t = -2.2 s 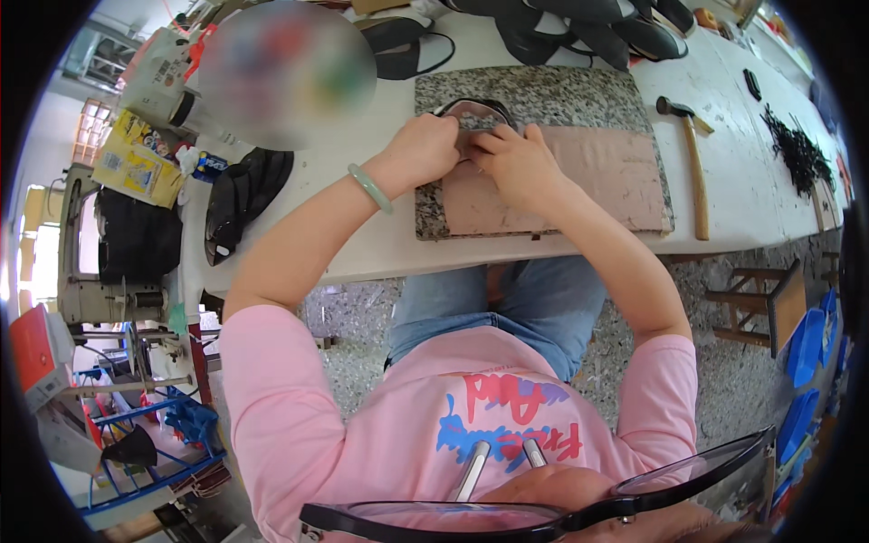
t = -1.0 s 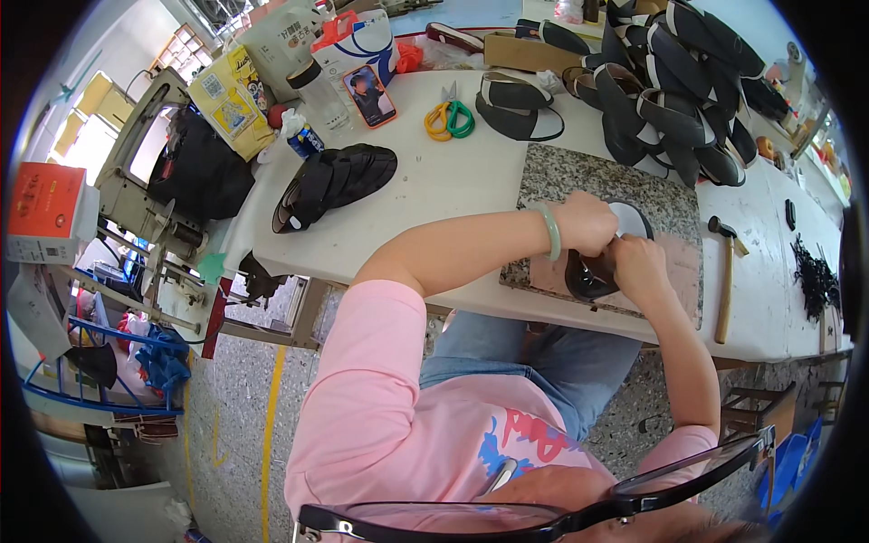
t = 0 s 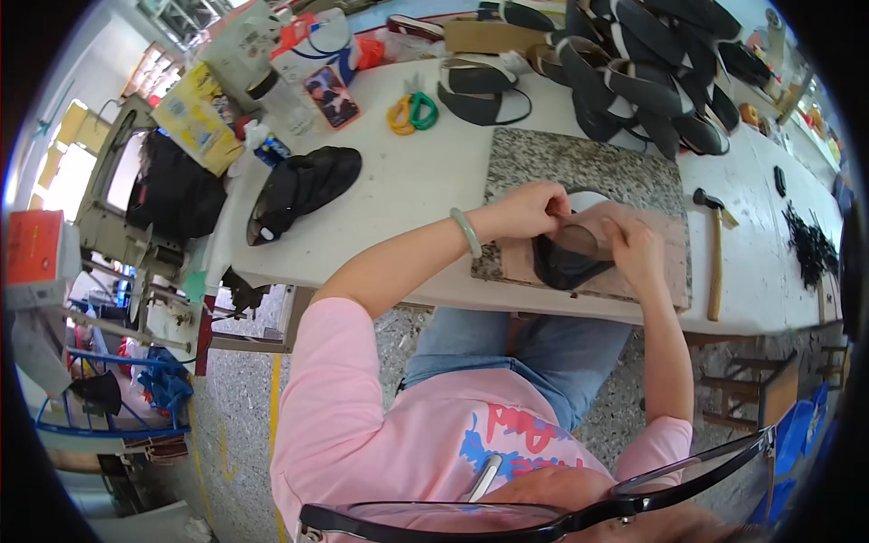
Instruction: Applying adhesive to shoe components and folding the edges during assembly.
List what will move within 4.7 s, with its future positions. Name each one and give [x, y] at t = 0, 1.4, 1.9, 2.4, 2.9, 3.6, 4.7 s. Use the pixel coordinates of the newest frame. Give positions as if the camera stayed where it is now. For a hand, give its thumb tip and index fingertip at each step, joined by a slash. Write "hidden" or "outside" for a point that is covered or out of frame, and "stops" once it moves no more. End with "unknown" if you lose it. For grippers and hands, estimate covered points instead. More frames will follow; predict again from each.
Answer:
black shoe upper with beige lining: [577, 244] [571, 247] [564, 249] [574, 261] [564, 260] [566, 264] [576, 205]
left hand: [561, 220]/[561, 210] [578, 225]/[560, 211] [560, 229]/[538, 220] [577, 241]/[577, 223] [571, 232]/[569, 218] [549, 215]/[563, 209] [534, 163]/[545, 148]
right hand: [607, 239]/[614, 216] [603, 267]/[593, 242] [592, 235]/[582, 217] [606, 287]/[603, 261] [597, 267]/[593, 243] [573, 263]/[569, 234] [571, 237]/[564, 214]

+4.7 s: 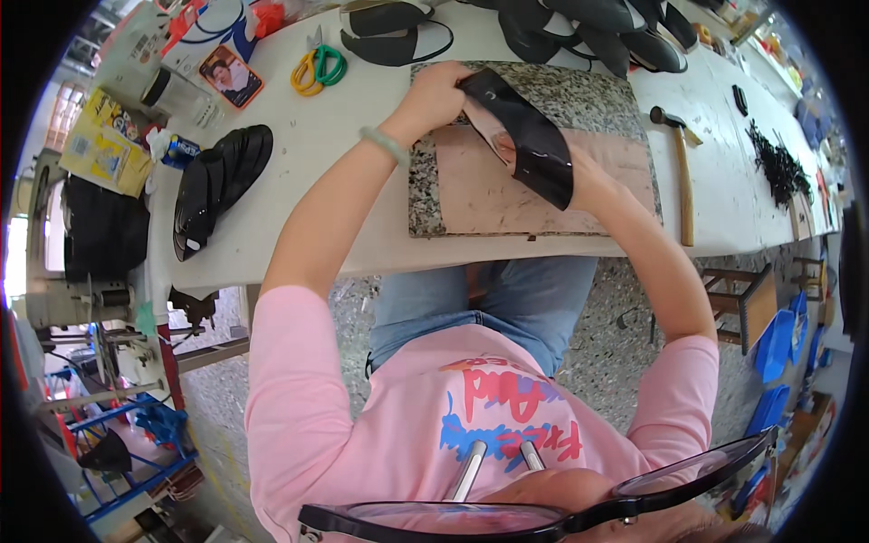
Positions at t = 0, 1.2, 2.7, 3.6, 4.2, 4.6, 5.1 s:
black shoe upper with beige lining: [521, 136] [534, 141] [529, 159] [536, 164] [598, 157] [539, 113] [515, 152]
left hand: [466, 95]/[477, 78] [477, 99]/[488, 80] [501, 142]/[506, 165] [463, 153]/[471, 125] [561, 175]/[568, 130] [532, 170]/[524, 165] [506, 190]/[510, 198]
right hand: [520, 172]/[508, 149] [502, 101]/[504, 93] [549, 170]/[537, 175] [479, 234]/[484, 160] [562, 150]/[554, 148] [533, 159]/[539, 133] [515, 208]/[521, 192]

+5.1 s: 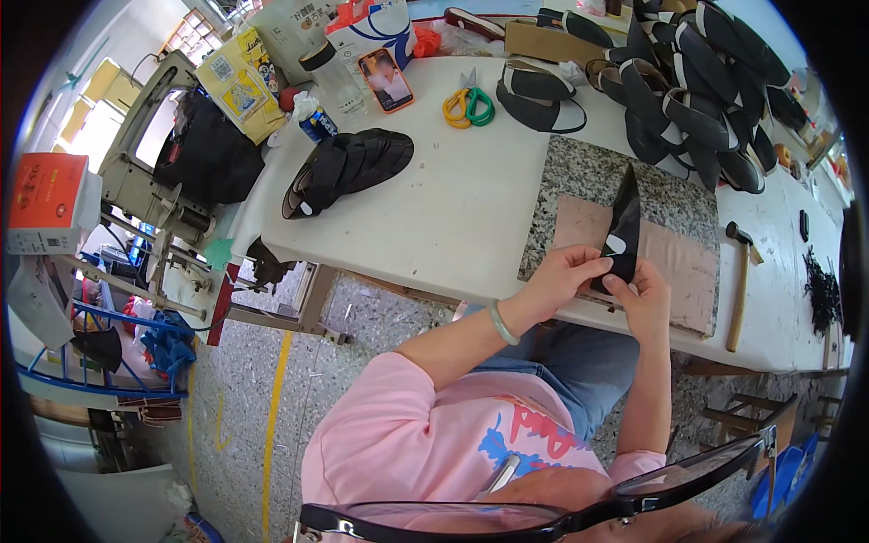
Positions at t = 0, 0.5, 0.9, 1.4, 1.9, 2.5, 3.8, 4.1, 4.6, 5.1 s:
black shoe upper with beige lining: [622, 233] [631, 245] [622, 246] [624, 234] [657, 234] [679, 238] [644, 248] [652, 252] [657, 241] [576, 204]
wooden-handled hammer: [741, 282] [741, 282] [741, 282] [741, 282] [741, 282] [741, 282] [685, 301] [680, 301] [663, 280] [634, 257]
left hand: [607, 263]/[608, 270] [618, 272]/[618, 271] [612, 278]/[610, 283] [603, 249]/[611, 253] [629, 271]/[629, 252] [642, 237]/[647, 244] [645, 220]/[646, 210] [651, 218]/[655, 209] [612, 221]/[618, 210] [544, 235]/[538, 225]
right hand: [608, 280]/[617, 268] [609, 294]/[621, 277] [602, 302]/[611, 295] [608, 293]/[619, 281] [645, 275]/[641, 262] [672, 254]/[671, 233] [679, 311]/[686, 275] [674, 312]/[679, 273] [652, 290]/[651, 250] [624, 272]/[615, 232]

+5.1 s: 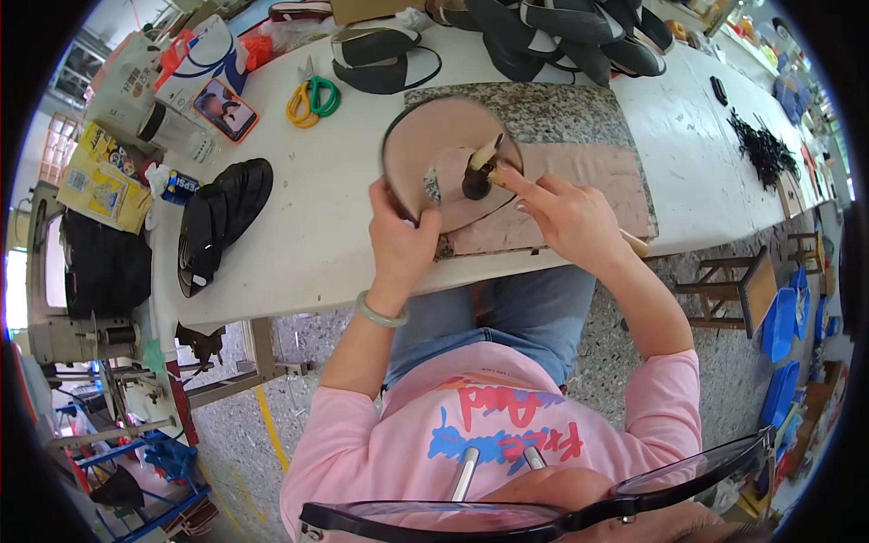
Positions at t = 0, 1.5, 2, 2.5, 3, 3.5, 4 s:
black shoe upper with beige lining: [445, 163] [453, 184] [429, 189] [158, 291] [197, 232] [196, 242] [196, 242]
wooden-handled hammer: [536, 194] [505, 208] [560, 203] [678, 159] [687, 152] [694, 174] [694, 174]
black shoe upper with beige lining: [386, 75] [386, 75] [386, 75] [386, 75] [386, 75] [386, 75] [462, 70]
dark grey and white shoe upper: [372, 46] [372, 46] [372, 46] [372, 46] [372, 46] [361, 47] [370, 73]
left hand: [429, 205]/[419, 196] [434, 210]/[415, 185] [395, 209]/[390, 190] [175, 273]/[147, 283] [220, 217]/[202, 202] [341, 61]/[335, 51] [316, 62]/[334, 56]
right hand: [532, 209]/[506, 172] [521, 224]/[491, 188] [573, 226]/[569, 184] [677, 172]/[690, 147] [683, 147]/[687, 152] [447, 179]/[439, 146] [448, 119]/[438, 102]

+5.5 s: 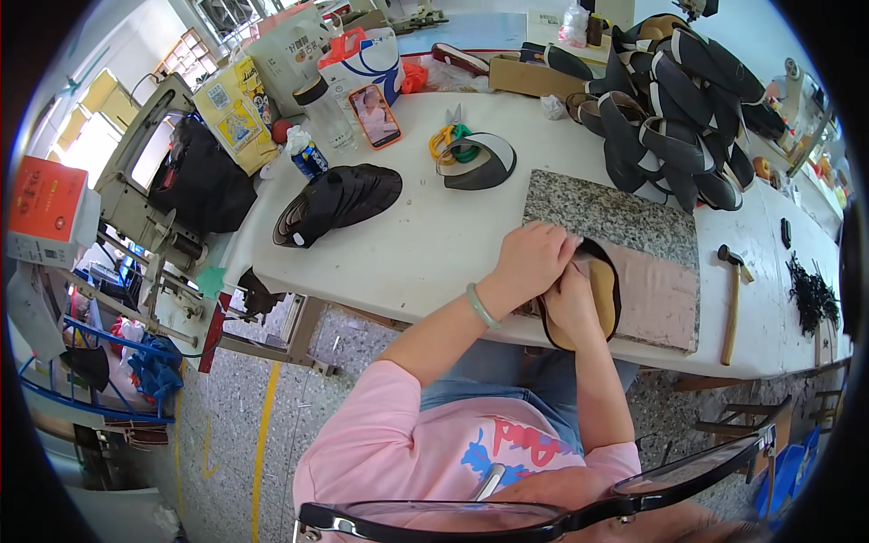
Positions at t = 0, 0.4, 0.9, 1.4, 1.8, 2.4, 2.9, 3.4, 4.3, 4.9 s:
black shoe upper with beige lining: [581, 292] [555, 281] [603, 281] [611, 288] [624, 286] [658, 257] [600, 270] [584, 273] [614, 258] [610, 257]
left hand: [573, 239]/[558, 243] [553, 202]/[562, 227] [574, 253]/[582, 255] [585, 329]/[597, 323] [595, 278]/[590, 290] [398, 280]/[389, 285] [580, 294]/[591, 285] [536, 257]/[575, 251] [575, 291]/[577, 283] [583, 287]/[578, 273]
right hand: [548, 275]/[554, 259] [584, 282]/[578, 262] [658, 273]/[637, 253] [688, 270]/[660, 253] [685, 271]/[664, 257] [720, 244]/[710, 231] [668, 252]/[643, 248] [596, 299]/[603, 276] [609, 308]/[621, 300] [610, 297]/[614, 291]

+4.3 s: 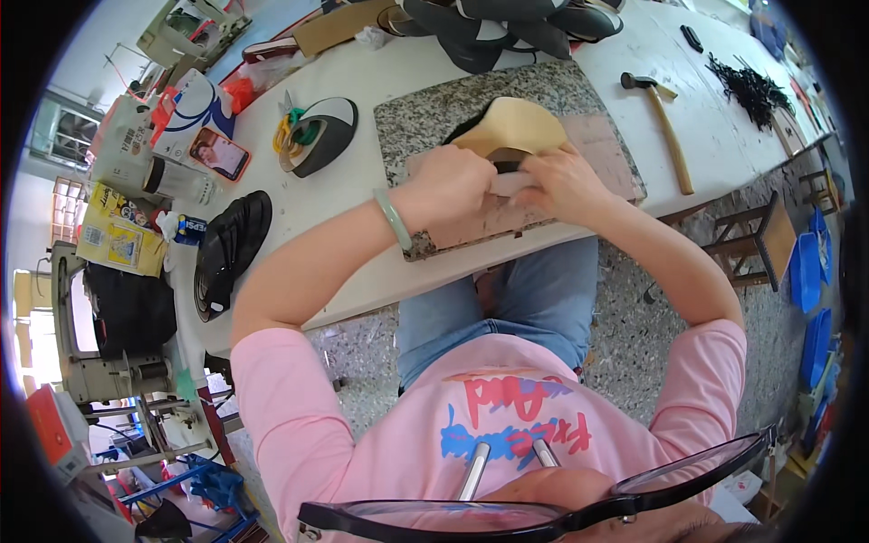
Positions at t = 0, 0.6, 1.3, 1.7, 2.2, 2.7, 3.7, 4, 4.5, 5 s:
black shoe upper with beige lining: [505, 143] [504, 142] [493, 152] [527, 222] [514, 126] [502, 117] [466, 124] [454, 129] [446, 131] [439, 142]
left hand: [475, 199]/[475, 190] [482, 191]/[470, 179] [508, 181]/[499, 182] [512, 222]/[523, 219] [504, 172]/[494, 168] [489, 166]/[485, 162] [446, 175]/[455, 159] [453, 165]/[442, 159] [442, 165]/[433, 160] [428, 164]/[416, 155]
right hand: [522, 198]/[531, 182] [518, 184]/[520, 176] [534, 193]/[528, 181] [594, 223]/[582, 219] [554, 201]/[546, 192] [531, 197]/[527, 191] [512, 188]/[501, 175] [508, 181]/[489, 168] [486, 180]/[477, 177] [462, 182]/[459, 175]

